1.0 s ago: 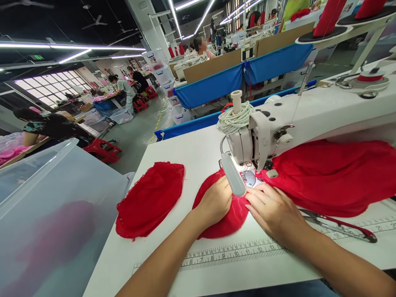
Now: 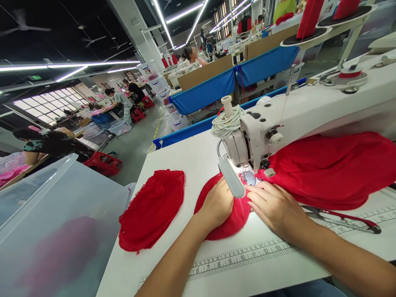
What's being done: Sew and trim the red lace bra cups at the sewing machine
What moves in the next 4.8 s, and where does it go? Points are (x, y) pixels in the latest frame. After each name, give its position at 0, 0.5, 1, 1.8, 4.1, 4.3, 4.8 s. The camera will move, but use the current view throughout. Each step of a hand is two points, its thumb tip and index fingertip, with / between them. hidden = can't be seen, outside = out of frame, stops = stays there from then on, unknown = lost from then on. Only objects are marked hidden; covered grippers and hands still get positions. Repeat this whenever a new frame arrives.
red lace bra cup: (223, 211) (223, 211) (223, 209) (220, 202) stops
left hand: (233, 190)/(241, 196) (234, 190)/(241, 196) (233, 190)/(241, 191) (237, 198)/(246, 197) (238, 194)/(241, 201) (230, 187)/(235, 193) (235, 190)/(237, 194)
right hand: (252, 199)/(249, 202) (252, 199)/(249, 202) (251, 199)/(248, 201) (253, 218)/(259, 228) (251, 208)/(249, 215) (258, 200)/(251, 202) (254, 205)/(251, 212)

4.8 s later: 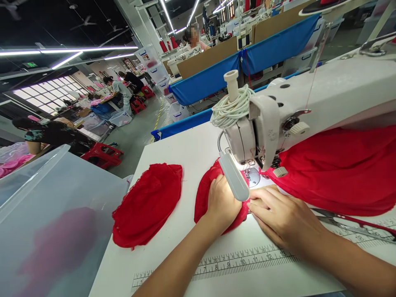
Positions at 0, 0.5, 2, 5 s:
left hand: (237, 188)/(239, 193) (240, 183)/(241, 186) (250, 191)/(253, 188) (243, 184)/(239, 196)
right hand: (259, 208)/(254, 214) (259, 208)/(251, 209) (263, 202)/(255, 205) (259, 197)/(253, 200)

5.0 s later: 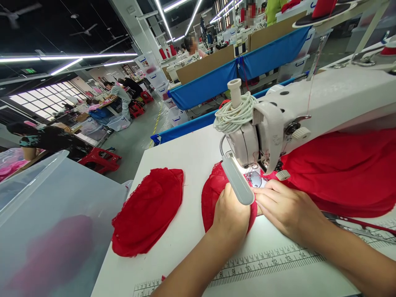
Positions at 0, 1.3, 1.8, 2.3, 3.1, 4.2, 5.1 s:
red lace bra cup: (225, 201) (227, 201) (226, 202) (226, 203) (228, 250) (241, 268) (248, 250)
right hand: (262, 200)/(256, 203) (262, 198)/(261, 204) (263, 198)/(255, 198) (266, 200)/(260, 205) (269, 203)/(263, 209) (260, 218)/(255, 224) (276, 220)/(271, 221)

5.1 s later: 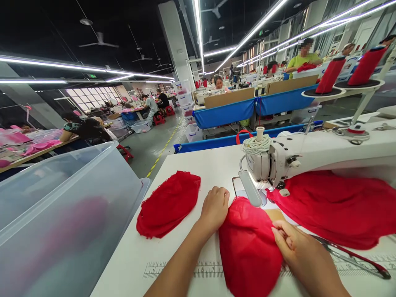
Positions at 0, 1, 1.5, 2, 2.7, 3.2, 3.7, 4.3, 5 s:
red lace bra cup: (250, 247) (249, 248) (244, 247) (244, 245) (245, 245) (246, 249) (238, 230) (235, 232) (235, 229)
left hand: (225, 193)/(230, 197) (246, 200)/(243, 208) (247, 203)/(243, 210) (242, 193)/(238, 205) (241, 191)/(238, 204) (240, 192)/(237, 203) (244, 189)/(244, 193) (239, 191)/(243, 198) (244, 202)/(247, 208)
right hand: (276, 228)/(272, 229) (254, 206)/(257, 215) (252, 214)/(259, 229) (262, 222)/(258, 227) (262, 214)/(257, 217) (267, 223)/(266, 233) (272, 219)/(265, 213) (268, 220)/(263, 217) (261, 207)/(262, 213)

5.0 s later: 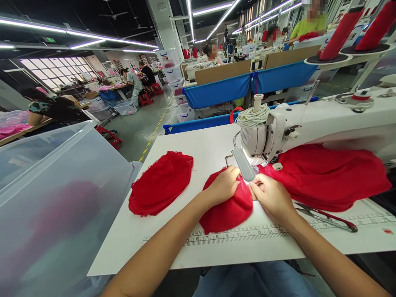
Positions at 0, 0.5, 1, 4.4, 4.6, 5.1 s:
red-handled thread snips: (326, 218) (326, 218) (323, 232) (343, 218) stops
right hand: (252, 183)/(252, 189) (274, 198)/(272, 194) (315, 235)/(315, 232) unknown

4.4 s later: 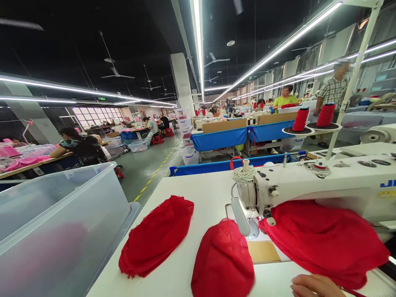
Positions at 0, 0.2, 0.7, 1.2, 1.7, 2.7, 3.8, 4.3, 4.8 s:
red lace bra cup: (223, 261) (223, 261) (226, 270) (223, 294) (233, 265) (230, 263) (227, 261) (227, 258) (231, 252)

